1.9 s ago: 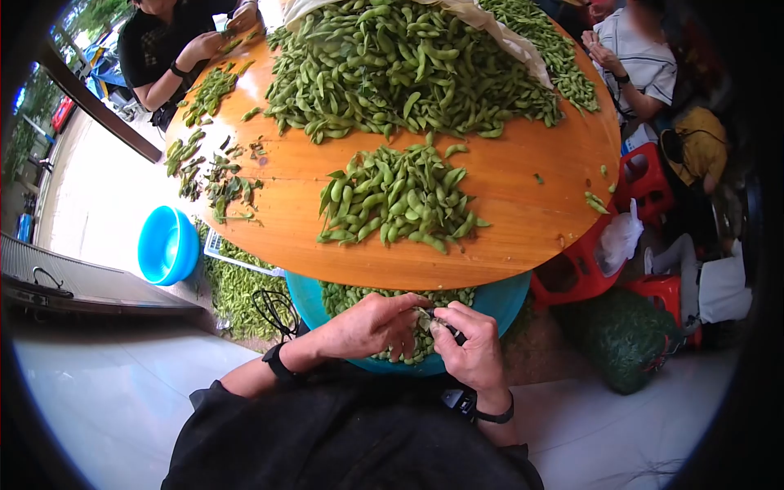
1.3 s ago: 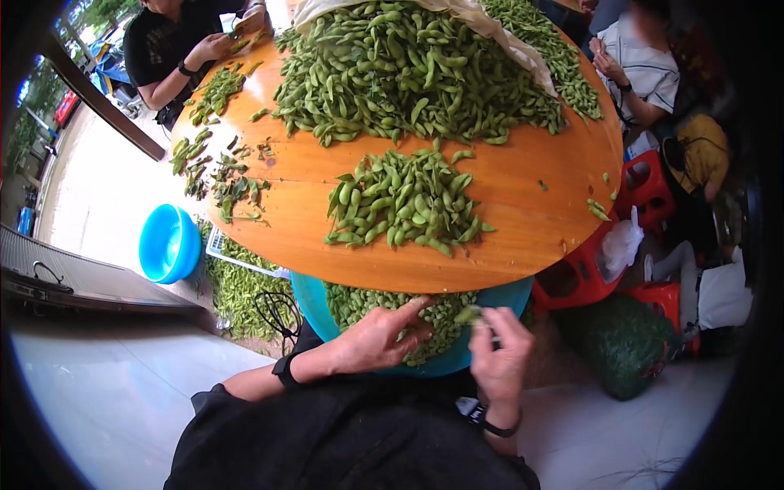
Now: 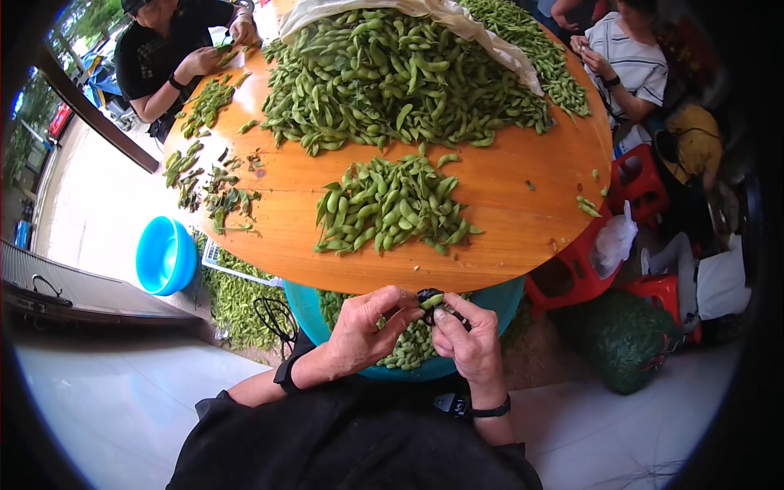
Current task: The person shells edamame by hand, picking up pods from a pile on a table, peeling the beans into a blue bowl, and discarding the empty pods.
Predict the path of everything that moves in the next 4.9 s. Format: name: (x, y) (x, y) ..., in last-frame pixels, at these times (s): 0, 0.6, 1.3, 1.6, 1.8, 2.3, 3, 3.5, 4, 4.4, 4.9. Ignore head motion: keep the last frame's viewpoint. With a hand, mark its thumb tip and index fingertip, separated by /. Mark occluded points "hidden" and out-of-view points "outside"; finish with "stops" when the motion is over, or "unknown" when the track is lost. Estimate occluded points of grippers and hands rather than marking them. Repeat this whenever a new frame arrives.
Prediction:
green edamame pod: (430, 301) (424, 319) (409, 306) (411, 305) (415, 310) (414, 316) hidden hidden hidden hidden hidden
green edamame pod: hidden hidden hidden hidden hidden hidden hidden hidden (404, 287) (410, 309) (421, 319)
left hand: (416, 310)/(412, 306) (430, 328)/(427, 313) (403, 316)/(432, 303) (411, 320)/(429, 311) (415, 306)/(430, 300) (406, 320)/(418, 331) (372, 256)/(366, 242) (361, 265)/(364, 249) (395, 294)/(396, 289) (403, 316)/(400, 314) (418, 329)/(409, 315)
right hand: (437, 313)/(427, 301) (430, 332)/(429, 316) (420, 324)/(421, 308) (422, 323)/(423, 309) (430, 324)/(432, 310) (426, 326)/(428, 316) (551, 325)/(559, 310) (442, 305)/(438, 289) (418, 298)/(412, 280) (420, 316)/(415, 300) (432, 324)/(432, 310)

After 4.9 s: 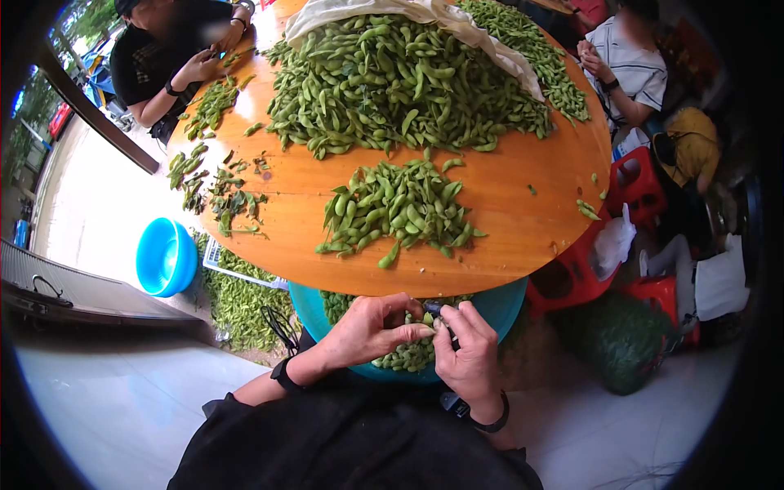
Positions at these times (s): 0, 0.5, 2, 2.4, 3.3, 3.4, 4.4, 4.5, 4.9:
green edamame pod: (390, 256) (390, 256) (423, 299) (424, 311) (420, 319) (419, 319) hidden hidden hidden
left hand: (425, 330)/(415, 316) (415, 332)/(417, 320) (414, 311)/(405, 304) (416, 313)/(402, 305) (409, 329)/(417, 308) (405, 330)/(415, 312) (428, 259)/(441, 240) (433, 263)/(446, 248) (428, 306)/(426, 306)
right hand: (438, 325)/(438, 311) (434, 327)/(436, 316) (429, 314)/(416, 300) (428, 322)/(422, 314) (428, 330)/(426, 318) (430, 331)/(426, 318) (543, 328)/(547, 312) (520, 322)/(521, 308) (452, 316)/(444, 303)

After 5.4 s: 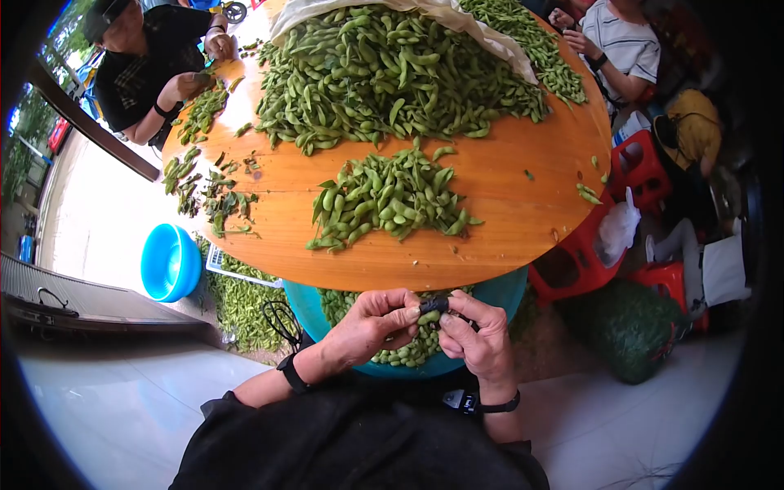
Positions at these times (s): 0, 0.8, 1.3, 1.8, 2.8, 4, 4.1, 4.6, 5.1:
green edamame pod: (428, 317) (424, 317) (421, 306) (421, 311) (416, 323) (419, 314) (427, 315) (465, 312) hidden
left hand: (417, 307)/(417, 321) (425, 315)/(420, 333) (410, 301)/(422, 297) (408, 304)/(419, 302) (411, 310)/(417, 314) (413, 317)/(418, 307) (418, 316)/(428, 308) (448, 318)/(463, 306) (400, 256)/(460, 284)
right hand: (445, 318)/(432, 307) (437, 316)/(438, 304) (433, 314)/(438, 293) (433, 313)/(433, 293) (432, 327)/(433, 292) (434, 316)/(439, 289) (438, 315)/(439, 292) (474, 312)/(467, 291) (581, 324)/(589, 317)

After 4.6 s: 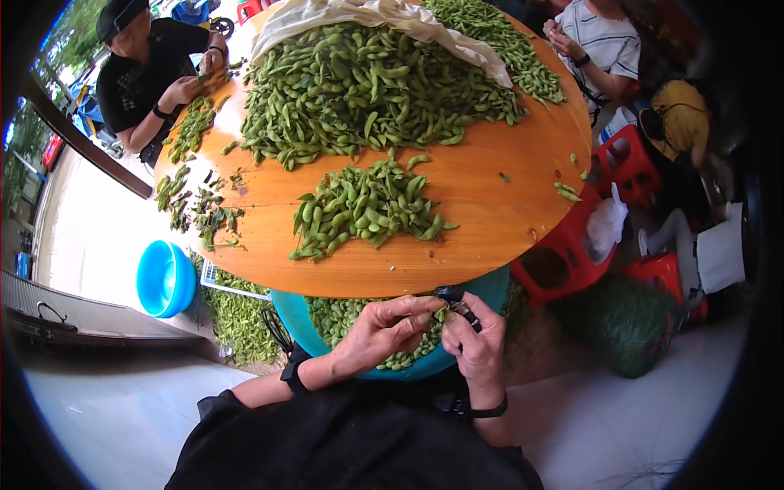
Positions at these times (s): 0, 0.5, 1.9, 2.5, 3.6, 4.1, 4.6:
green edamame pod: hidden hidden (423, 297) (418, 318) (407, 325) (403, 308) (413, 308)
left hand: (424, 320)/(440, 308) (374, 262)/(434, 286) (402, 309)/(409, 305) (401, 324)/(415, 302) (400, 331)/(402, 314) (400, 312)/(422, 300) (412, 313)/(430, 307)
right hand: (450, 313)/(442, 293) (568, 322)/(576, 314) (429, 313)/(417, 300) (430, 324)/(418, 314) (418, 336)/(414, 323) (418, 326)/(416, 309) (430, 321)/(429, 304)

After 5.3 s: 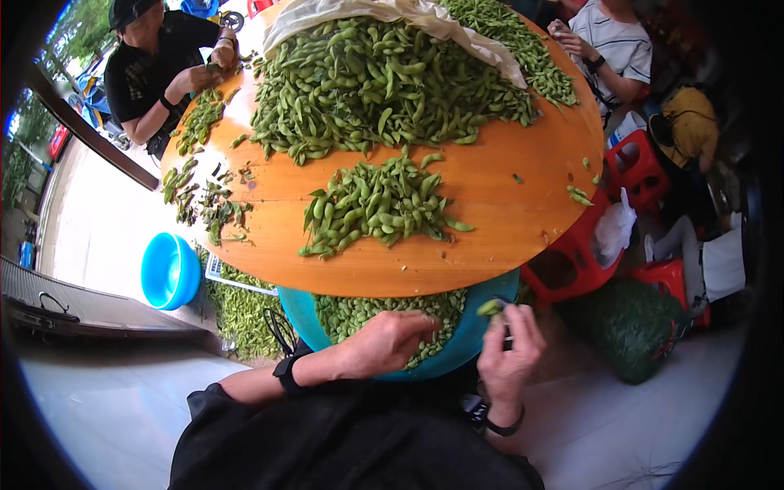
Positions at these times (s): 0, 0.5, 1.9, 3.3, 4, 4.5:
green edamame pod: (459, 225) hidden (419, 318) hidden hidden hidden
left hand: (418, 337)/(441, 324) (456, 241)/(460, 229) (422, 332)/(413, 330) (392, 250)/(412, 226) (417, 294)/(415, 289) (412, 300)/(409, 300)
right hand: (498, 319)/(501, 307) (537, 321)/(541, 303) (431, 320)/(422, 312) (544, 321)/(552, 303) (437, 301)/(427, 285) (433, 301)/(426, 287)

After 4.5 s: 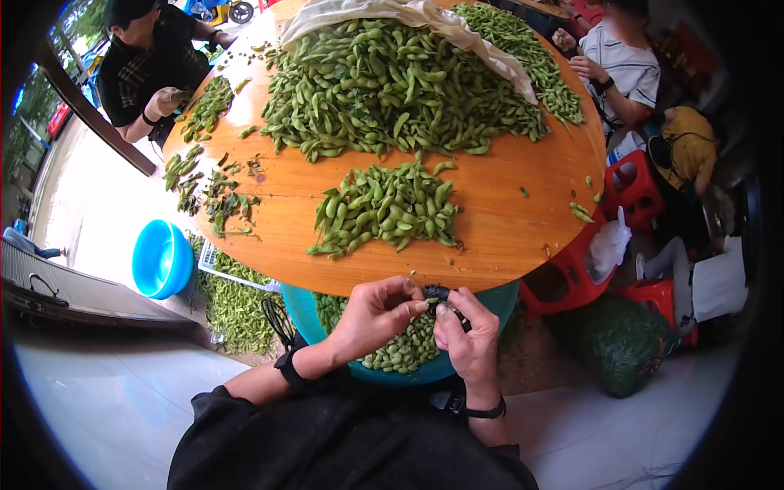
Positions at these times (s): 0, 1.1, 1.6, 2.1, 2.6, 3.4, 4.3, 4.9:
green edamame pod: (431, 301) (442, 270) (446, 262) (454, 261) (454, 264) (472, 296) (444, 285) (455, 303)
left hand: (421, 305)/(417, 304) (433, 264)/(428, 277) (455, 266)/(462, 264) (437, 248)/(448, 254) (442, 259)/(454, 248) (458, 294)/(459, 310) (435, 299)/(439, 313) (439, 321)/(438, 314)
right hand: (442, 306)/(435, 292) (451, 269)/(442, 262) (457, 269)/(459, 262) (465, 263)/(459, 254) (467, 266)/(461, 258) (492, 279)/(486, 268) (465, 309)/(457, 292) (451, 322)/(450, 313)

